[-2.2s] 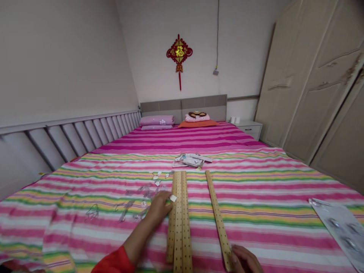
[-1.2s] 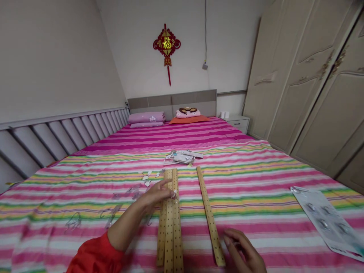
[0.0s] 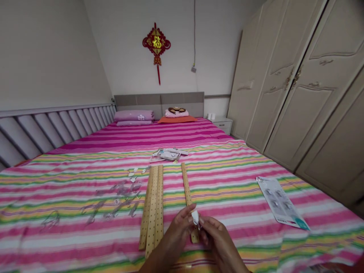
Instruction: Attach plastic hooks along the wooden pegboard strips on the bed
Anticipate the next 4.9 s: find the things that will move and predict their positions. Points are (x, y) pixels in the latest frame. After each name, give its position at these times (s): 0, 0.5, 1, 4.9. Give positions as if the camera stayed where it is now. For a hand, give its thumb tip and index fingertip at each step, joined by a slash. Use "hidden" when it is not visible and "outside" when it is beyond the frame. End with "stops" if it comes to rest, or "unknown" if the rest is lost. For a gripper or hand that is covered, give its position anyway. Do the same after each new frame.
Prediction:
white plastic hook: (195, 218) (194, 223) (193, 227) hidden
left hand: (193, 217)/(195, 205) (195, 222)/(190, 222) (193, 225)/(190, 227) (123, 177)/(124, 179)
right hand: (200, 216)/(200, 227) (198, 221)/(200, 231) (196, 222)/(201, 233) unknown

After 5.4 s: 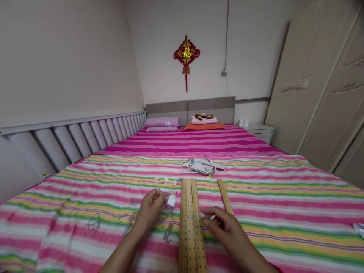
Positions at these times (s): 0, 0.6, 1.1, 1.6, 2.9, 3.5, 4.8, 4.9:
white plastic hook: (171, 201) (181, 221) (175, 230) (172, 227) (173, 234) (163, 229) outside (173, 272)
clear plastic hook wrapper: (167, 202) (176, 217) (173, 225) (170, 223) (171, 229) (161, 228) (155, 229) (156, 230)
left hand: (165, 195)/(163, 199) (175, 210)/(173, 216) (176, 222)/(172, 224) (171, 219)/(169, 223) (173, 223)/(169, 229) (163, 220)/(159, 227) (156, 224)/(153, 229) (154, 228)/(151, 231)
right hand: (205, 220)/(202, 215) (183, 218)/(187, 213) (182, 227)/(182, 225) (181, 228)/(178, 226) (179, 233)/(181, 235) (176, 238)/(171, 226) outside outside

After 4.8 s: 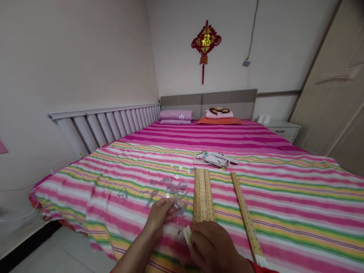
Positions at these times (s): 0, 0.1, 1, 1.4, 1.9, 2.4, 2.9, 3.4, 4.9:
white plastic hook: (187, 235) (194, 231) (246, 244) (258, 242) (264, 246) (263, 246) (260, 243) (260, 245) (269, 235)
left hand: (176, 199)/(173, 203) (174, 202)/(171, 204) (169, 209)/(172, 210) (170, 208)/(169, 212) (169, 208)/(171, 203) (169, 206)/(170, 199) (193, 207)/(192, 202) (259, 239)/(250, 239) (265, 233)/(259, 231)
right hand: (195, 238)/(192, 242) (202, 236)/(199, 239) (252, 248)/(256, 254) (264, 246)/(268, 253) (271, 246)/(275, 256) (270, 249)/(275, 259) (267, 245)/(272, 254) (269, 253)/(271, 256) (279, 234)/(275, 238)

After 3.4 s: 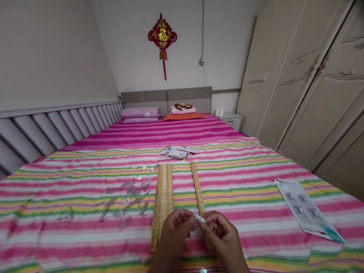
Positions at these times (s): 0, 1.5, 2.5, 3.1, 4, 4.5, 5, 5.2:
white plastic hook: (199, 219) (209, 208) (203, 209) stops
white plastic hook: (139, 177) (139, 177) (139, 177) (139, 177) (139, 177) (139, 177) (142, 167) (144, 163)
left hand: (195, 215)/(192, 217) (203, 207)/(201, 207) (202, 209)/(201, 210) (200, 210)/(200, 211) (183, 194)/(183, 195) (136, 180)/(141, 174) (140, 176)/(143, 174) (145, 165)/(145, 162)
right hand: (201, 223)/(205, 225) (213, 205)/(212, 208) (204, 204)/(206, 209) (204, 205)/(208, 210) (210, 202)/(212, 211) unknown

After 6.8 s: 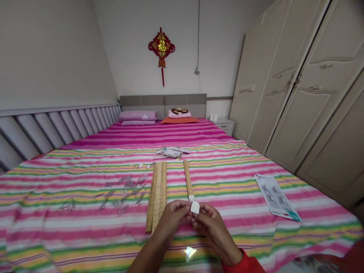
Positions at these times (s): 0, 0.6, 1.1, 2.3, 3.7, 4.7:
white plastic hook: (195, 208) (193, 209) (190, 211) (193, 198) (190, 188) (190, 189)
left hand: (193, 204)/(192, 205) (197, 213)/(194, 207) (196, 215)/(192, 209) (194, 196)/(190, 196) (189, 187)/(188, 187) (189, 189)/(187, 188)
right hand: (193, 212)/(194, 208) (194, 214)/(194, 204) (195, 212)/(195, 206) (197, 196)/(198, 200) (192, 186)/(195, 188) (192, 185)/(195, 189)

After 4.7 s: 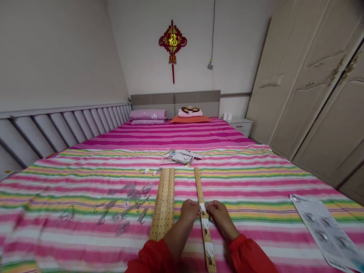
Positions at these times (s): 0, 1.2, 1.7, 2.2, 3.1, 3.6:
white plastic hook: (147, 171) (151, 170) (178, 195) (199, 219) (213, 243) (220, 269)
left hand: (202, 207)/(199, 206) (151, 172)/(151, 174) (178, 204)/(176, 202) (196, 227)/(196, 222) (209, 248)/(203, 238) outside/(215, 263)
right hand: (205, 203)/(209, 208) (210, 202)/(210, 208) (214, 201)/(215, 209) (205, 225)/(202, 209) (214, 257)/(209, 237) outside/(217, 254)

